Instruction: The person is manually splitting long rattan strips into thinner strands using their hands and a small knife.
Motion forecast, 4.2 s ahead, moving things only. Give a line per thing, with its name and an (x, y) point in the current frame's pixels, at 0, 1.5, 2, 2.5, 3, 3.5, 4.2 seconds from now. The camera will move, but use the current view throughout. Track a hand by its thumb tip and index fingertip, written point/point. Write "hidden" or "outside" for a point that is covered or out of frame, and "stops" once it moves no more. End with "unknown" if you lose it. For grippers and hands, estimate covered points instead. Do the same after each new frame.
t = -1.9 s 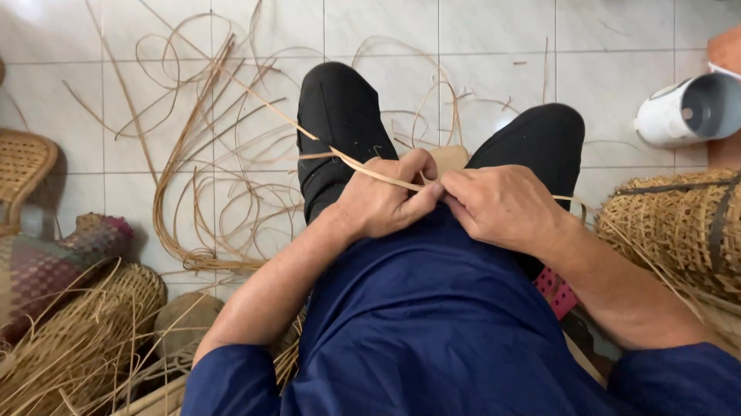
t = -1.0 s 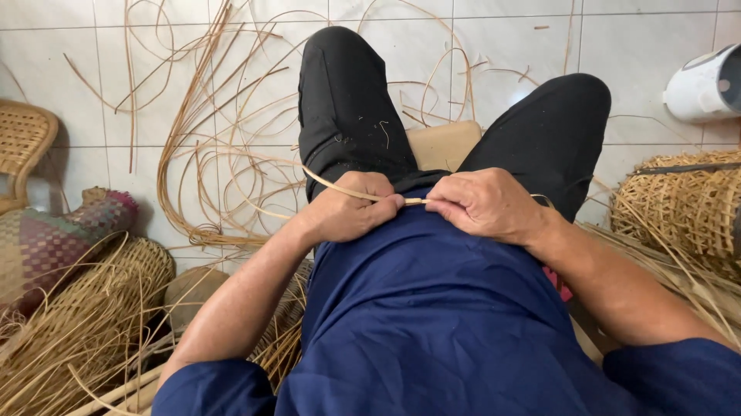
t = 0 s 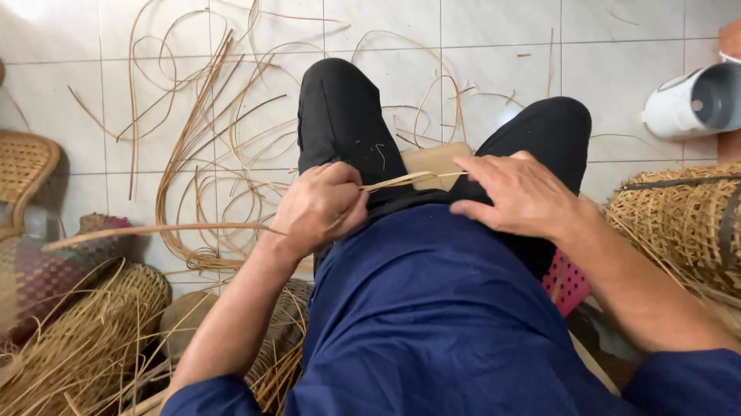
long thin rattan strip: (388, 183) hidden hidden (619, 58) (444, 146) (396, 198) (417, 207)

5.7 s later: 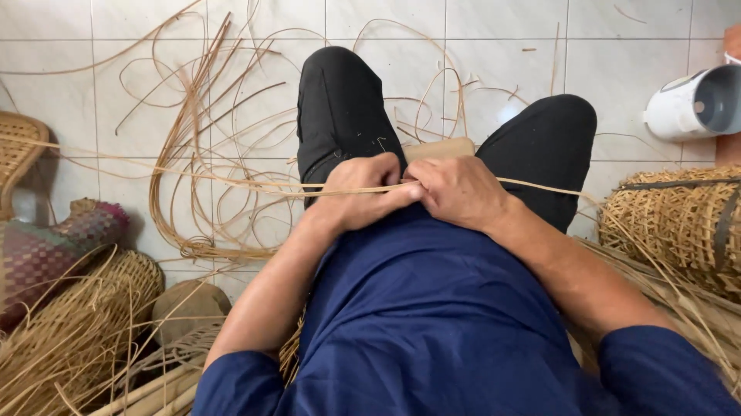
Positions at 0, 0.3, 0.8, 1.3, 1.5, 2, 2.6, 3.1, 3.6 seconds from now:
long thin rattan strip: (399, 186) (399, 199) (405, 195) (409, 200) (407, 204) (401, 196) (405, 204) (385, 213) (377, 206)
left hand: (415, 191)/(387, 191) (391, 196)/(372, 215) (400, 202)/(377, 221) (402, 201)/(377, 220) (401, 206)/(375, 225) (401, 195)/(387, 212) (393, 211)/(367, 225) (364, 219)/(349, 233) (343, 208)/(331, 223)
right hand: (413, 183)/(425, 185) (398, 201)/(407, 200) (419, 200)/(420, 205) (421, 201)/(422, 208) (418, 207)/(422, 211) (410, 208)/(417, 210) (415, 214)/(407, 211) (415, 215)/(406, 213) (421, 205)/(417, 203)

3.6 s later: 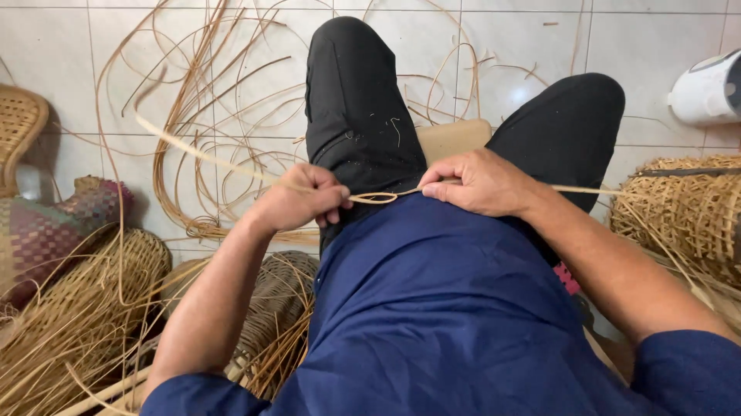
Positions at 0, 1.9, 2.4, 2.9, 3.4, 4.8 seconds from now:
long thin rattan strip: (382, 196) hidden (327, 19) outside (377, 203) (400, 117)
knife with dark handle: hidden outside (625, 414) (624, 312) (493, 82) (392, 128)
left hand: (347, 198)/(334, 213) (431, 115)/(436, 109) (412, 46)/(395, 40) (371, 43)/(355, 28) (437, 78)/(438, 82) (383, 124)/(382, 135)
right hand: (427, 196)/(423, 193) outside unknown

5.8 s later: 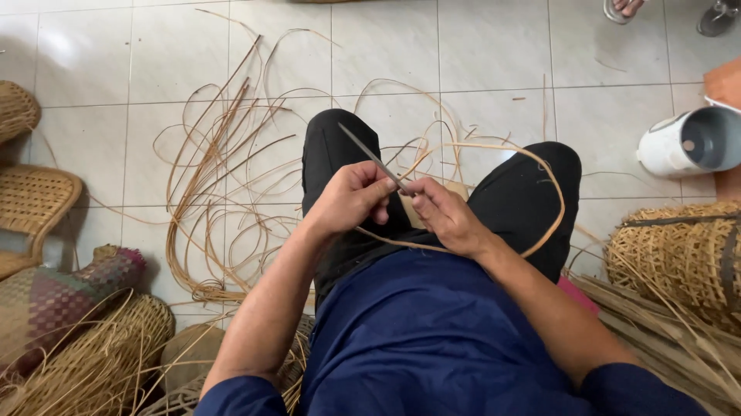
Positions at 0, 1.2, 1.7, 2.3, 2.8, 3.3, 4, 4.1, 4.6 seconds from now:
long thin rattan strip: (408, 173) (410, 128) (417, 104) (450, 135) (398, 175) (408, 181) (409, 211) (412, 215) (409, 223)
left hand: (389, 180)/(389, 189) (393, 142)/(392, 136) (400, 117)/(393, 121) (434, 142)/(424, 152) (393, 192)/(399, 194) (405, 203)/(404, 206) (412, 234)/(404, 237) (413, 237)/(407, 240) (412, 244)/(404, 245)

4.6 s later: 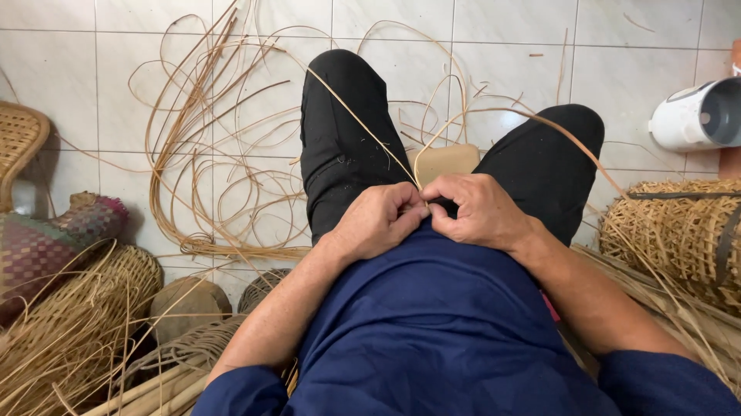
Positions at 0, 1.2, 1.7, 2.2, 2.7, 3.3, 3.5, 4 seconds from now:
long thin rattan strip: (420, 194) (395, 205) (351, 212) (339, 203) (331, 202) (445, 179) (421, 152) (432, 154)
left hand: (422, 216)/(413, 216) (399, 231)/(389, 220) (361, 233)/(343, 233) (343, 221)/(332, 229) (325, 219)/(314, 225) (425, 194)/(424, 178) (376, 173)/(380, 170) (392, 139)/(379, 153)
right hand: (432, 207)/(421, 201) (407, 217)/(416, 215) (371, 217)/(376, 222) (350, 208)/(367, 209) (474, 122)/(477, 135) (462, 169)/(466, 166) (494, 138)/(498, 142) (473, 174)/(476, 187)

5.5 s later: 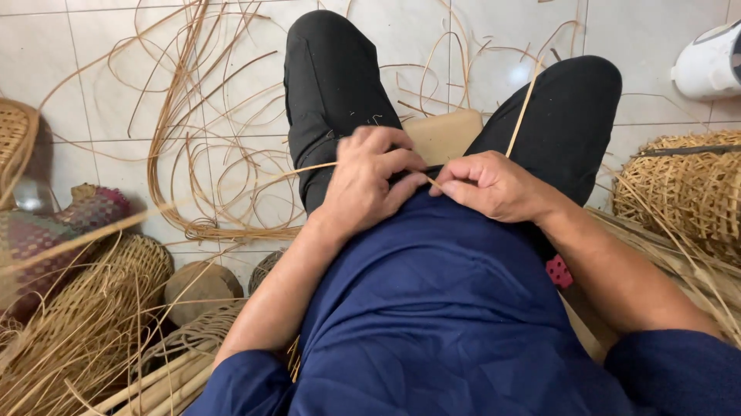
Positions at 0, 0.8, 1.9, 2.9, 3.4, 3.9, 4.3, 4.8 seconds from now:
long thin rattan strip: (430, 180) (394, 172) (389, 162) (410, 207) (409, 168) stops
left hand: (421, 177)/(416, 171) (398, 179)/(387, 175) (376, 164)/(374, 161) (405, 211)/(401, 199) (401, 184)/(406, 175) (409, 183)/(407, 182) (409, 185)/(403, 186) (407, 188)/(401, 190)
right hand: (446, 187)/(440, 200) (406, 183)/(408, 195) (411, 165)/(404, 180) (418, 205)/(417, 209) (404, 168)/(427, 153) (410, 171)/(433, 178) (409, 169)/(432, 177) (411, 175)/(431, 181)

